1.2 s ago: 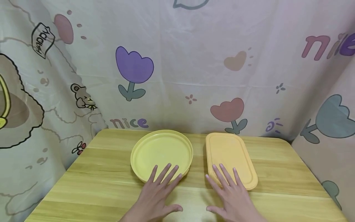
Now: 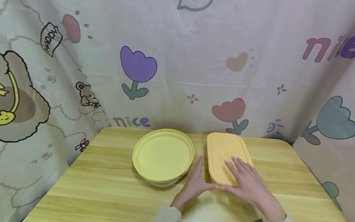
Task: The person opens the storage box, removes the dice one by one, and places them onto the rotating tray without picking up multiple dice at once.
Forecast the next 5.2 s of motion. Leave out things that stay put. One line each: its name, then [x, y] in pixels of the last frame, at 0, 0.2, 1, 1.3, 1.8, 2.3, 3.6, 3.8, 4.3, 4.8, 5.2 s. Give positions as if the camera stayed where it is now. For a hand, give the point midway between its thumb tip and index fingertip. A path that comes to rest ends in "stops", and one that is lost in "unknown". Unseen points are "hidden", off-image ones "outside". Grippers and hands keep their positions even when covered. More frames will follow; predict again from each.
orange rectangular box lid: [230, 158] [230, 159] [229, 158] [230, 157] [233, 151] [233, 152] [237, 145] [247, 143] [259, 144] [268, 151] [273, 160]
right hand: [221, 176] [221, 178] [221, 179] [222, 177] [231, 171] [234, 174] [247, 167] [258, 166] [274, 165] [283, 169] [290, 178]

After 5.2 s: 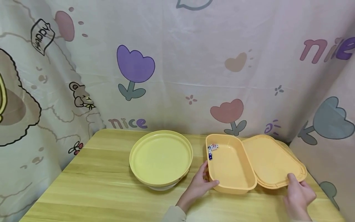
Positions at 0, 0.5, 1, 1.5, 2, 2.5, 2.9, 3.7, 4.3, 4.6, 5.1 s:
orange rectangular box lid: [273, 161] [267, 165] [265, 166] stops
left hand: [211, 172] [210, 172] [210, 172] [209, 169] [176, 175] [170, 185] [169, 187] [167, 187] stops
right hand: [289, 179] [286, 180] [286, 181] [273, 173] [253, 174] [247, 176] [241, 177] [223, 142] [211, 146] [211, 153] [210, 159]

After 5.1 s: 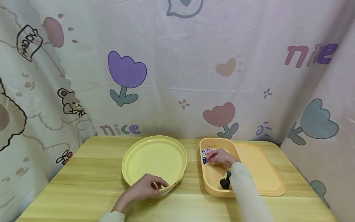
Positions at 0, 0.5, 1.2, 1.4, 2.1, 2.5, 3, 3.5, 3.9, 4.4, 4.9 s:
blue die with white pips: [205, 163] [205, 163] [206, 163] [206, 162] [208, 155] [208, 149] [206, 146] [197, 153] [187, 162] [173, 166] [172, 168]
right hand: [204, 163] [202, 166] [203, 167] [203, 166] [205, 158] [205, 151] [203, 148] [194, 156] [183, 165] [169, 170] [167, 171]

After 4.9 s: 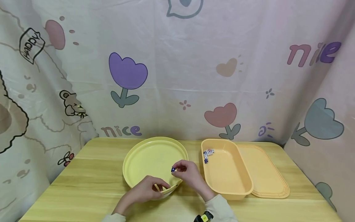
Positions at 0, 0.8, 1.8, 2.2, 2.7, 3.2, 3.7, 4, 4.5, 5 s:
blue die with white pips: [173, 170] [174, 181] stops
right hand: [168, 173] [170, 169] [170, 170] [174, 163] [197, 143] [203, 144] [205, 154] [205, 158] [206, 163] [204, 164]

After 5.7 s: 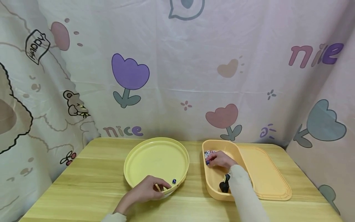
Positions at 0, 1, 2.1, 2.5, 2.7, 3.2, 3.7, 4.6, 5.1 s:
blue die with white pips: [208, 162] [209, 149] [191, 151] [181, 160] [177, 165] [175, 166] [175, 166] [166, 182] [166, 182]
right hand: [204, 167] [207, 152] [187, 154] [177, 163] [172, 167] stops

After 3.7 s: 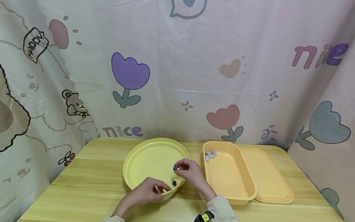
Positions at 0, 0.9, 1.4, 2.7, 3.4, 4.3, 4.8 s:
blue die with white pips: [175, 168] [166, 184] stops
right hand: [171, 171] [172, 168] [171, 169] [201, 140] [212, 146] [212, 157] [213, 157]

